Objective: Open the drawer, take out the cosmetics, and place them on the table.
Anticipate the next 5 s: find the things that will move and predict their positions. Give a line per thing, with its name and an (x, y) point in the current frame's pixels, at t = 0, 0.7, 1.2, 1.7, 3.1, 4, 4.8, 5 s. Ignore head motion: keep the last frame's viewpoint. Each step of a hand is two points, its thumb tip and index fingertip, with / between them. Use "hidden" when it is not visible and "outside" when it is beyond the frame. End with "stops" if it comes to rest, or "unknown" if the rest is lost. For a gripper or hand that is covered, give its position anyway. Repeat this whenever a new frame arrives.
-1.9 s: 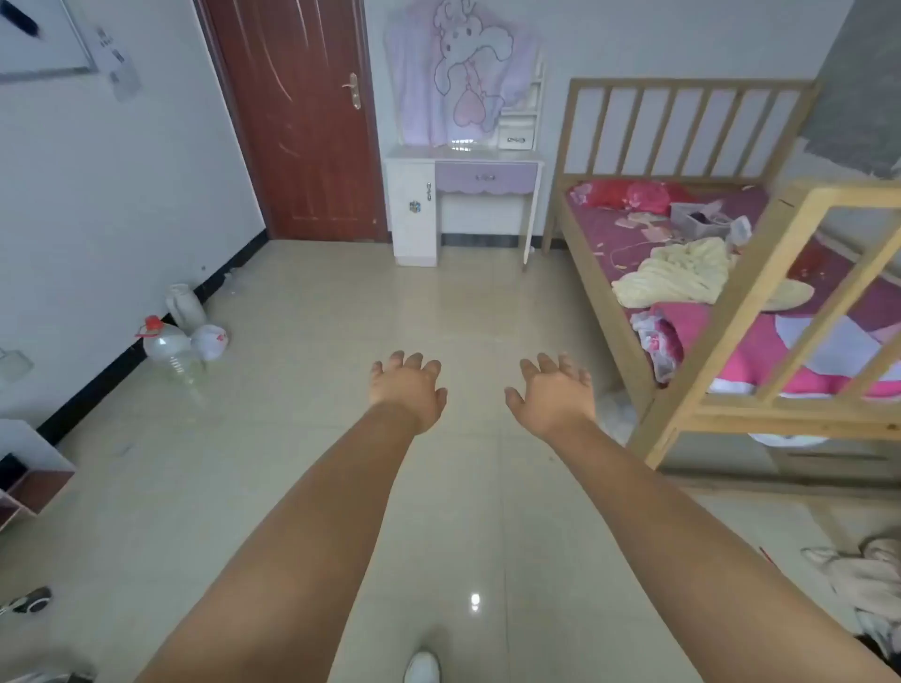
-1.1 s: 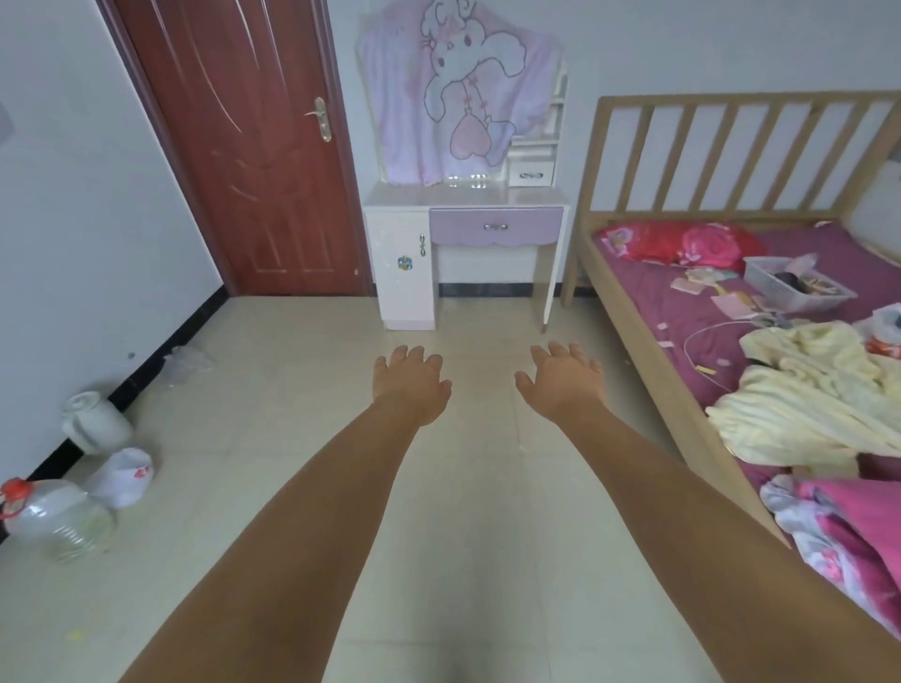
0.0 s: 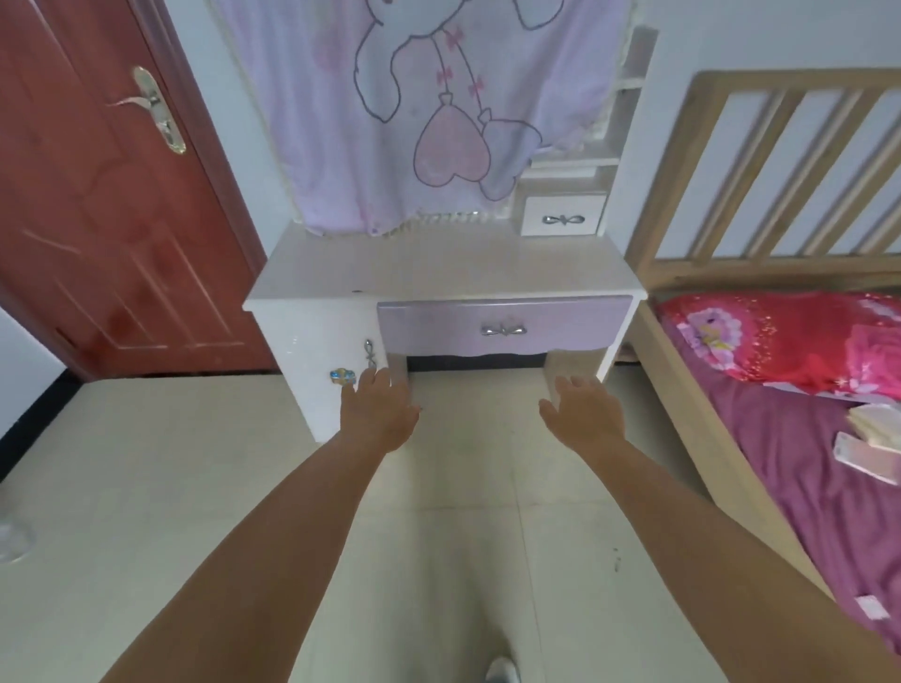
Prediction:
wide drawer with lilac front: (504, 327) (504, 327) (506, 328) (512, 338) (505, 352) stops
square grey compact with ring print: hidden hidden hidden (414, 347) (414, 347) hidden (378, 298) (330, 279)
dark rectangular makeup case: hidden hidden hidden (463, 400) (463, 400) (463, 401) (415, 324) (378, 296)
flat peach bottle: hidden hidden hidden (458, 330) (446, 359) (453, 391) stops
left hand: (413, 398)/(399, 372) (433, 336)/(435, 316) (432, 331)/(436, 320) (432, 362)/(438, 351) (436, 364)/(432, 365) (416, 364)/(420, 361) (367, 298)/(374, 290) (318, 276)/(322, 267)
right hand: (546, 396)/(558, 386) (496, 336)/(490, 337) (495, 343)/(499, 336) (507, 375)/(506, 375) (456, 354)/(447, 353) (459, 370)/(451, 361) (433, 304)/(418, 293) (388, 272)/(376, 269)

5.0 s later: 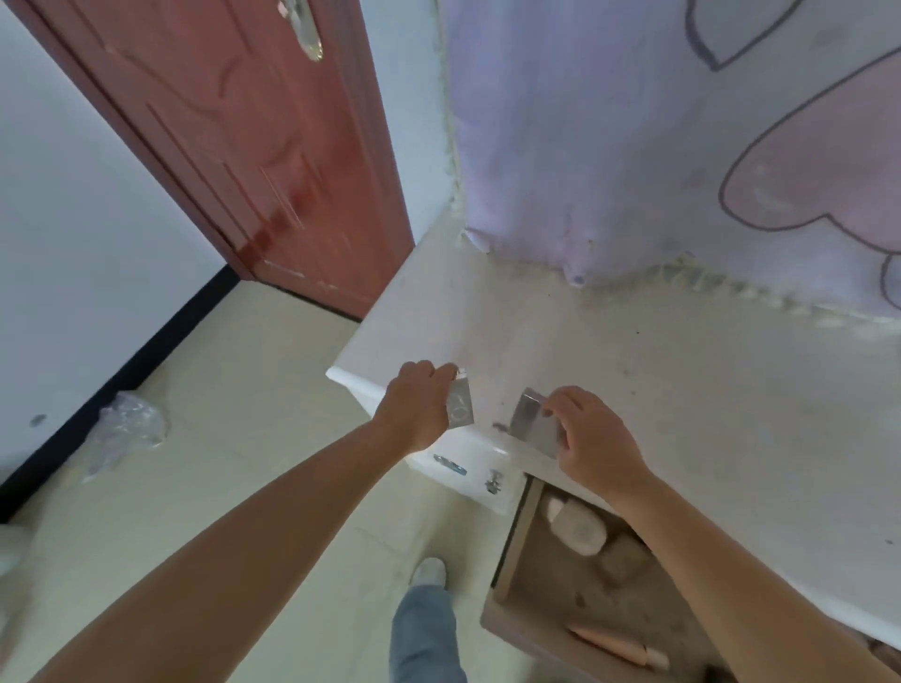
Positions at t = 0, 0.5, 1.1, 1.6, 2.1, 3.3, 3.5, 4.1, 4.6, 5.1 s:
square grey compact with ring print: (456, 401) (404, 348) (389, 342) (370, 341) stops
dark rectangular makeup case: (536, 421) (464, 383) (441, 377) (439, 369) stops
rounded white bottle: (577, 525) (577, 525) hidden hidden (576, 520) (523, 421) (529, 410) (515, 387) (508, 401) (508, 401)
flat peach bottle: (617, 646) (617, 646) (617, 646) (617, 646) (600, 634) (599, 445) (576, 427) (570, 421) stops
beige foundation bottle with black cap: (624, 556) (624, 556) (624, 556) (624, 556) (624, 556) (624, 556) (624, 556) (624, 556) (613, 552) (618, 594)
left hand: (436, 394)/(451, 361) (400, 339)/(407, 326) (381, 352)/(383, 338) (437, 441)/(441, 430) (558, 577)/(582, 531) (537, 406)/(521, 390) (536, 390)/(528, 365) (530, 427)/(527, 393) (640, 589)/(600, 544) (630, 621)/(605, 582)
right hand: (571, 439)/(549, 422) (459, 369)/(460, 361) (424, 386)/(444, 379) (516, 443)/(518, 441) (637, 647)/(618, 626) (615, 396)/(618, 387) (593, 394)/(614, 372) (616, 462)/(616, 444) outside/(751, 673) outside/(748, 682)

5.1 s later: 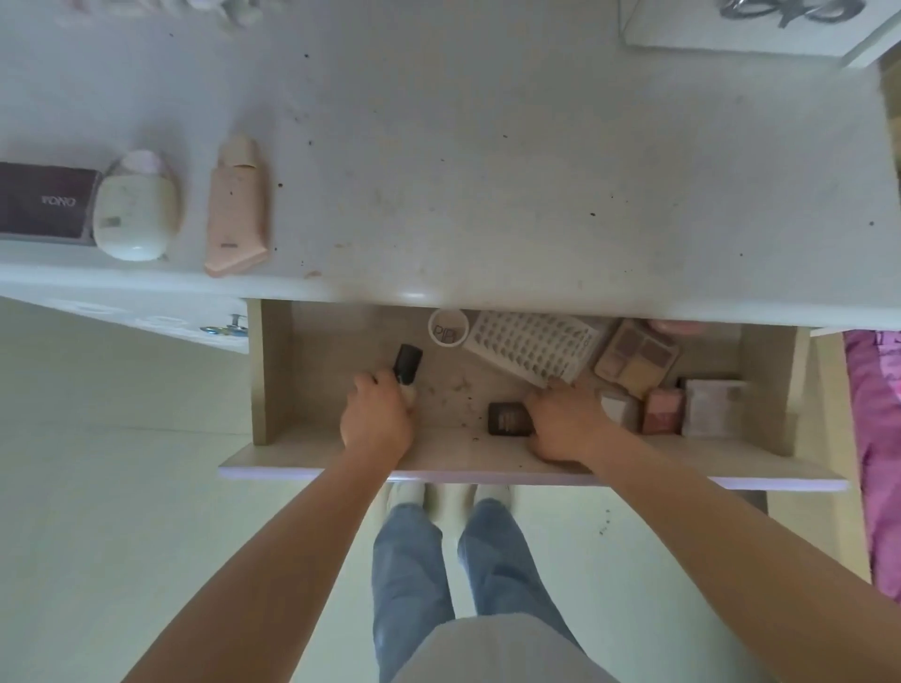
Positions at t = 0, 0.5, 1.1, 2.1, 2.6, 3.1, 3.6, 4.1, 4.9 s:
beige foundation bottle with black cap: (403, 383) (363, 373) (411, 387) (323, 203) (304, 186) (295, 202) (290, 208) stops
dark brown UNNY bottle: (528, 420) (537, 422) (547, 416) (454, 227) (429, 227) (389, 211) stops
small round white jar: (448, 327) (448, 327) (448, 327) (448, 327) (448, 327) (448, 327) (437, 364) (425, 403) (493, 204)
clear tray of false eyelashes: (535, 345) (535, 345) (535, 345) (535, 345) (535, 345) (535, 345) (531, 344) (510, 377) (587, 243)
left hand: (411, 402)/(385, 378) (381, 390)/(347, 352) (421, 415)/(394, 376) (327, 230)/(310, 210) (320, 212)/(289, 165) (324, 249)/(293, 216) (454, 365)/(466, 303) (428, 414)/(427, 374) (476, 226)/(482, 198)
right hand: (528, 425)/(528, 404) (529, 424)/(538, 410) (489, 423)/(534, 391) (417, 293)/(441, 236) (421, 254)/(425, 224) (442, 227)/(436, 197) (538, 385)/(561, 305) (526, 433)/(527, 346) (607, 312)/(596, 201)

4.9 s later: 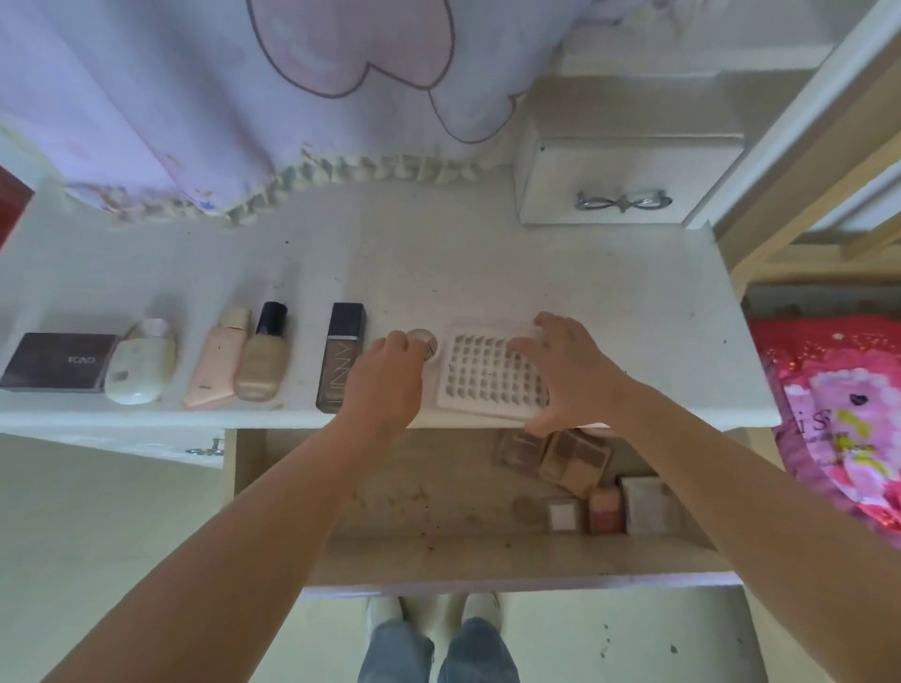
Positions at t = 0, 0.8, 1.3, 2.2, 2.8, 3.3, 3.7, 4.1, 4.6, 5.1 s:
small round white jar: (421, 345) (400, 368) (390, 373) stops
clear tray of false eyelashes: (496, 372) (474, 353) stops
small pink blush case: (605, 510) (605, 510) (603, 510) (466, 397) (386, 325) stops
square mauve eyeshadow compact: (520, 449) (520, 449) (520, 449) (399, 492) (332, 440) (560, 370) (598, 372) (590, 371) stops
tan contour palette: (574, 460) (574, 460) (574, 460) (574, 460) (574, 460) (574, 460) (574, 460) (574, 460) (546, 471) (613, 477)
clear pale eyeshadow palette: (649, 504) (649, 504) (649, 504) (649, 504) (649, 504) (649, 504) (649, 504) (649, 504) (625, 495) (715, 487)
left hand: (407, 363)/(414, 340) (395, 387)/(401, 369) (493, 495)/(502, 453) (404, 524)/(384, 459) (341, 466)/(315, 401) (553, 395)/(543, 330) (590, 393)/(584, 339) (570, 507)/(593, 473) (527, 494)/(534, 434) (603, 538)/(611, 436)
right hand: (519, 426)/(503, 337) (504, 403)/(481, 323) (607, 523)/(604, 483) (474, 390)/(475, 373) (403, 306)/(402, 290) (651, 389)/(664, 359) (663, 395)/(674, 355) (677, 475)/(682, 483) (620, 508)/(632, 470) (703, 531)/(714, 465)

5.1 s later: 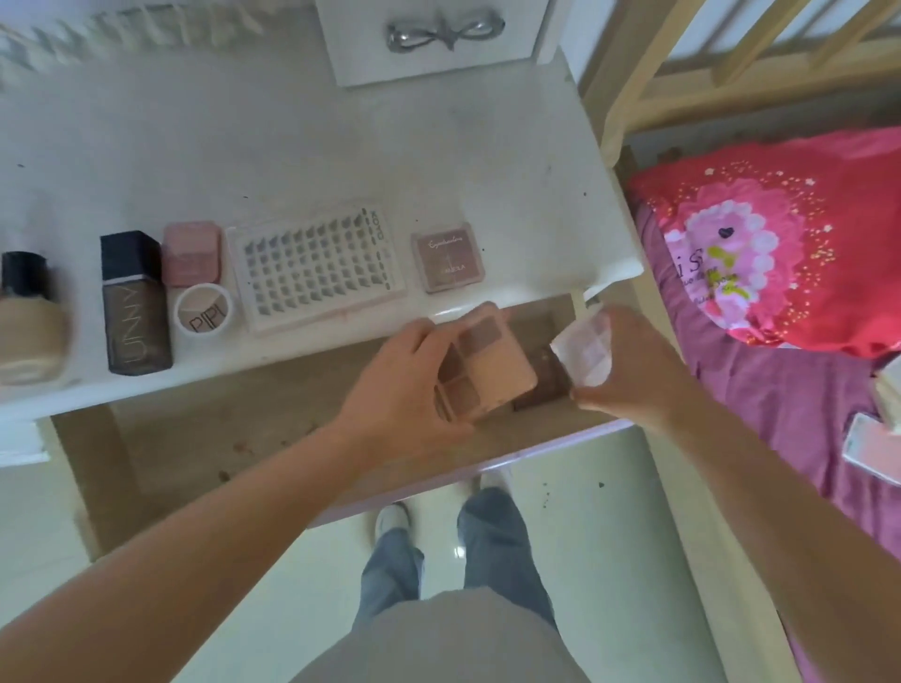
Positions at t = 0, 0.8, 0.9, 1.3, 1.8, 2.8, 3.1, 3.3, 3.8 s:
tan contour palette: (479, 363) (516, 230) stops
clear pale eyeshadow palette: (584, 348) (590, 216) stops
tiny white square compact: (461, 409) (461, 409) (460, 409) (459, 409) (491, 385) (475, 150) stops
black-edged eyeshadow palette: (542, 380) (542, 380) (542, 380) (518, 380) (554, 360) (548, 130) stops
rounded pink cushion compact: (487, 315) (487, 315) (487, 315) (487, 315) (487, 315) (487, 315) (487, 315) (487, 315) (477, 298)
left hand: (473, 427)/(470, 321) (515, 301)/(514, 227) (516, 354)/(519, 335) (439, 421)/(431, 392) (469, 379)/(467, 374) (446, 127)/(434, 116) (425, 348)/(428, 330) (412, 490)/(388, 483) (395, 479)/(367, 479)
right hand: (574, 393)/(582, 326) (598, 260)/(572, 203) (612, 283)/(604, 269) (521, 381)/(511, 352) (556, 344)/(534, 329) (553, 94)/(541, 82) (535, 326)/(526, 323) (495, 408)/(479, 388) (457, 348)/(469, 269)

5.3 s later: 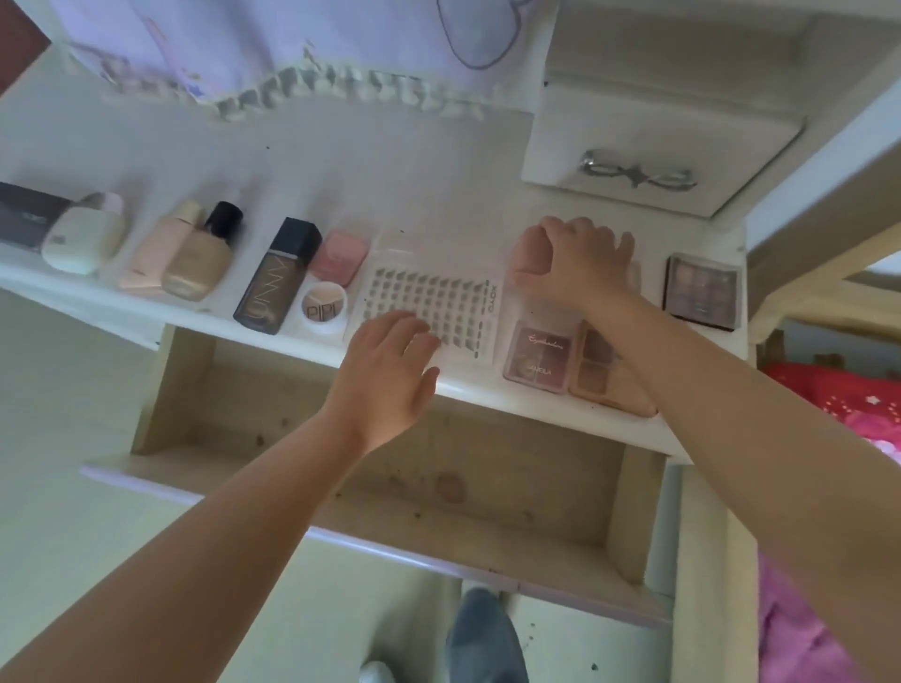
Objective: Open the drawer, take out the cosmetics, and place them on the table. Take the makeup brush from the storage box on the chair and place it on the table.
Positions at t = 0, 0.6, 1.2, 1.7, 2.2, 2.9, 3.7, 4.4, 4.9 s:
wide drawer with lilac front: (387, 479) (388, 476) (380, 471) (390, 415) (400, 406) hidden hidden hidden hidden
left hand: (421, 384)/(422, 359) (242, 594)/(272, 570) (267, 494)/(323, 458) (289, 424)/(335, 348) (328, 420)/(357, 357) unknown
right hand: (511, 275)/(545, 221) (493, 606)/(497, 586) (498, 551)/(518, 542) (518, 426)/(518, 386) (509, 437)/(498, 383) unknown

